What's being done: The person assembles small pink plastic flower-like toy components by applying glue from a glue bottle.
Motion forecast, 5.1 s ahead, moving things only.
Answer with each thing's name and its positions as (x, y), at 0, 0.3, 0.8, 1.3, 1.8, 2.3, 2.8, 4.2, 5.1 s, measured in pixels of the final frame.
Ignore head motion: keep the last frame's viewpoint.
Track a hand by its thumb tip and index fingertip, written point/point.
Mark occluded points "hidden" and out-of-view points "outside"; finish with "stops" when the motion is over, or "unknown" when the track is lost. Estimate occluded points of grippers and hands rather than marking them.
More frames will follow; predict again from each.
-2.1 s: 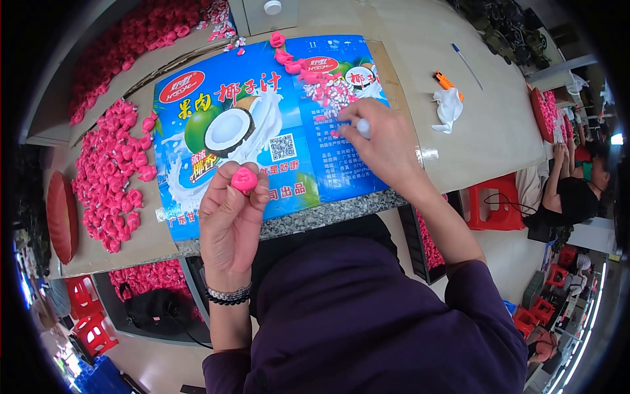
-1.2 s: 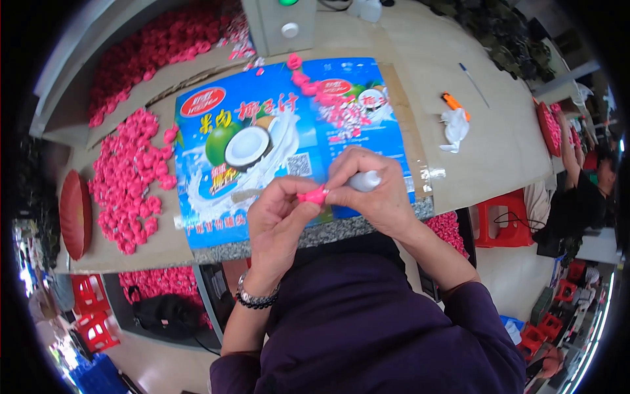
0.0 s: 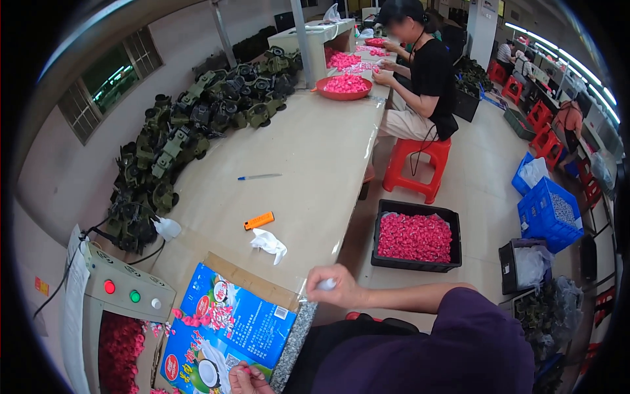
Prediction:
small white glue bottle: (326, 285) (284, 343) (275, 332) (243, 303) (237, 295) (241, 292) hidden (246, 278) (240, 266)
left hand: (243, 375)/(246, 370) (244, 376)/(250, 375) outside (184, 369)/(172, 363) (179, 325)/(167, 334) (180, 329)/(171, 322) (173, 328)/(170, 328) (175, 356)/(186, 359) unknown
right hand: (308, 298)/(311, 294) (274, 360)/(275, 353) (266, 350)/(267, 345) (236, 323)/(237, 316) (231, 314)/(232, 307) (235, 311)/(236, 305) unknown

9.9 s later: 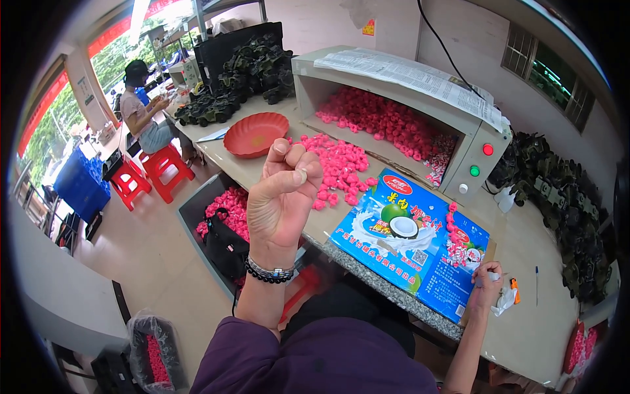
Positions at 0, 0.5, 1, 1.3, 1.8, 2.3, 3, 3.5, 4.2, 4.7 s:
small white glue bottle: (493, 277) (493, 277) (493, 277) (492, 275) (478, 283) (437, 278) (442, 277) (443, 272) (459, 267) (456, 265)
left hand: (298, 180)/(279, 149) (303, 184)/(281, 150) (300, 174)/(285, 146) (299, 171)/(287, 148) (380, 217)/(387, 220) (402, 247)/(405, 268) (426, 259)/(412, 266) (422, 247)/(409, 261) (428, 243)/(426, 243) (424, 249)/(418, 253)

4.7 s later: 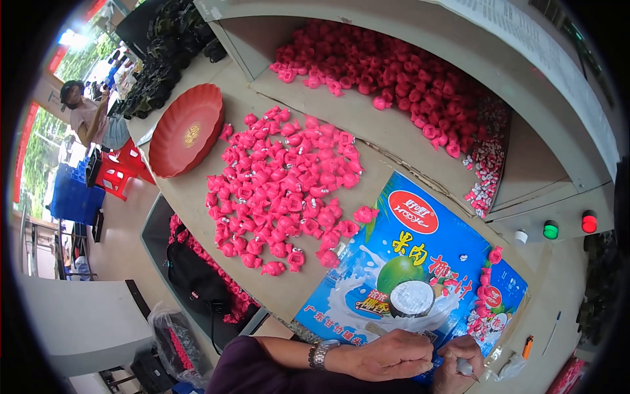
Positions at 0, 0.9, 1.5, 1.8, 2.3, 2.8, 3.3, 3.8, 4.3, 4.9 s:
small white glue bottle: (465, 367) outside outside outside outside outside (535, 343) (534, 327) (531, 334) (531, 334)
left hand: (425, 366)/(416, 365) outside/(415, 392) outside/(415, 391) outside outside outside (381, 386)/(375, 383) (373, 379)/(371, 377) (384, 366)/(387, 359) (430, 156)/(425, 131)
right hand: (447, 350)/(449, 350) (426, 376)/(440, 376) (434, 383)/(440, 391) (428, 385)/(440, 393) (451, 393)/outside (483, 373)/(493, 371) (530, 326)/(538, 324) (529, 315)/(539, 308) (524, 376)/(550, 370) (466, 340)/(470, 323)

